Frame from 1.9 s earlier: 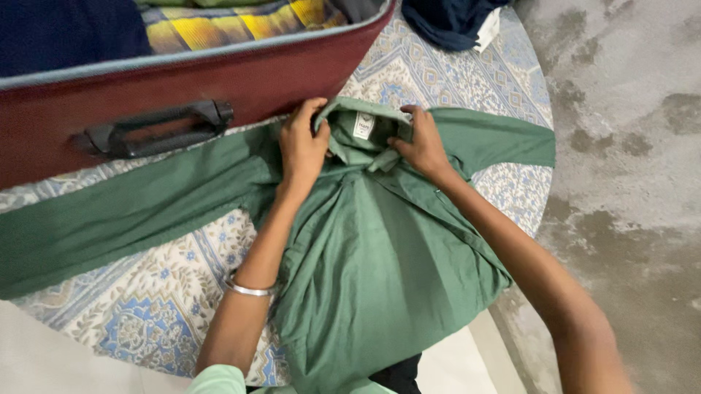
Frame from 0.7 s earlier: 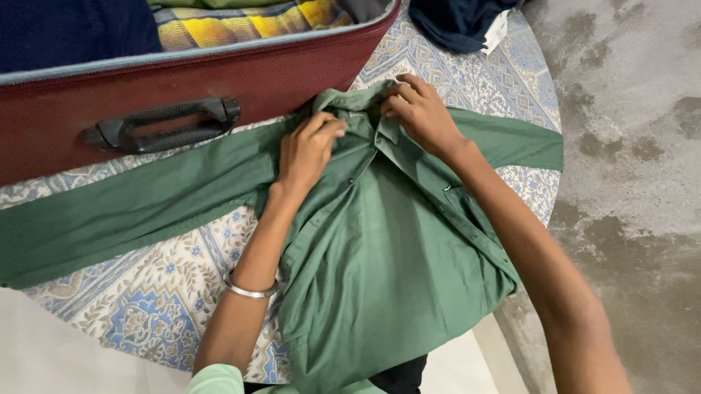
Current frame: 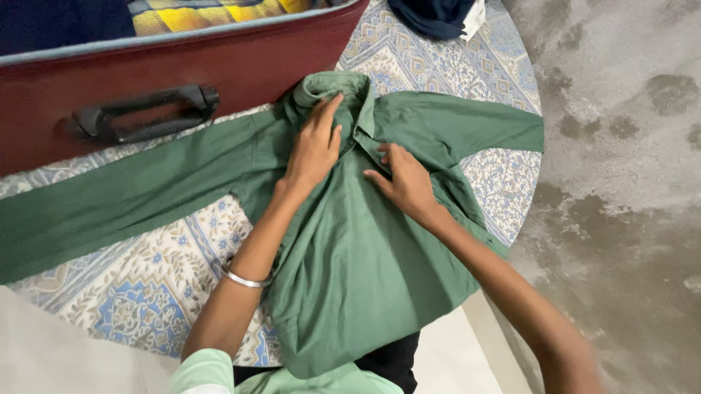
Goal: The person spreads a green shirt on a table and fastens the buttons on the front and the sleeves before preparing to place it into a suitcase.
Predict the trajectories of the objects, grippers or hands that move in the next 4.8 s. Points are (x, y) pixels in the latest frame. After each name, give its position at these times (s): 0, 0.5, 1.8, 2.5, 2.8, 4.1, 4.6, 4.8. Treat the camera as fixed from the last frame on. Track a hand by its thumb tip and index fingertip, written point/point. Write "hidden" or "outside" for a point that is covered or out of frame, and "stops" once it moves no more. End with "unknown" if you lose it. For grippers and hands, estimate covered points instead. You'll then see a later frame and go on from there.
left hand: (338, 126)/(337, 95) (352, 137)/(350, 134) (353, 140)/(350, 123) (349, 142)/(348, 129) (349, 140)/(345, 134) stops
right hand: (368, 173)/(382, 150) (363, 138)/(369, 140) (363, 128)/(364, 130) (362, 134)/(359, 136) (363, 141)/(361, 142) (359, 141)/(362, 138) (360, 143)/(356, 145) (359, 141)/(358, 144)

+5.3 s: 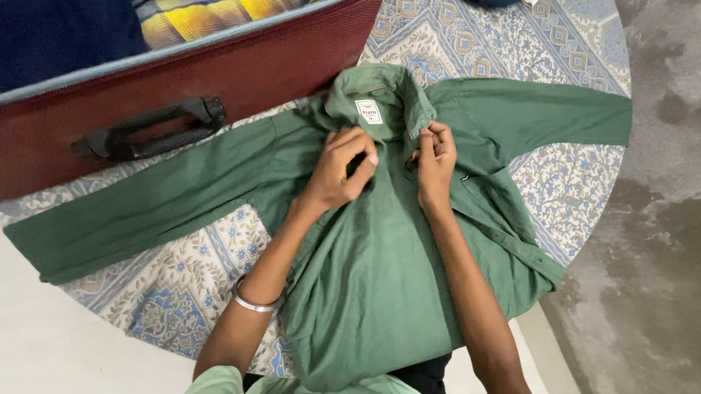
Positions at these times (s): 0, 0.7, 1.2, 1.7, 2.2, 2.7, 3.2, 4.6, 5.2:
left hand: (369, 155)/(366, 157) (379, 171)/(375, 146) (379, 165)/(372, 157) (383, 175)/(374, 168) (380, 166)/(379, 159) (378, 155)/(379, 145) (374, 144)/(368, 138) (372, 149)/(370, 151) (374, 149)/(371, 148)
right hand: (424, 130)/(422, 125) (399, 143)/(408, 133) (399, 146)/(405, 139) (384, 152)/(389, 135) (391, 146)/(393, 139) (392, 138)/(391, 136) (389, 145)/(385, 136) (379, 158)/(401, 121) (377, 159)/(401, 121)

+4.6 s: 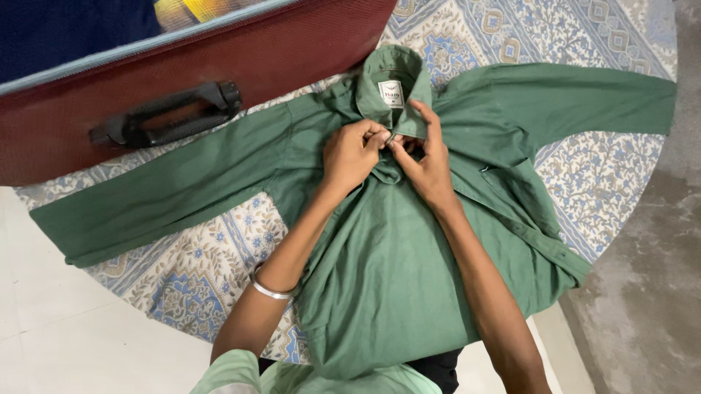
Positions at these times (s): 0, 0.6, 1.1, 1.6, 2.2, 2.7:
left hand: (386, 133)/(383, 135) (388, 132)/(385, 131) (381, 129)/(378, 125) (386, 124)/(382, 120) (374, 134)/(382, 109) (383, 134)/(368, 93)
right hand: (394, 142)/(417, 102) (391, 143)/(416, 102) (391, 137)/(410, 101) (399, 132)/(422, 99) (387, 142)/(403, 98) (410, 156)/(422, 130)

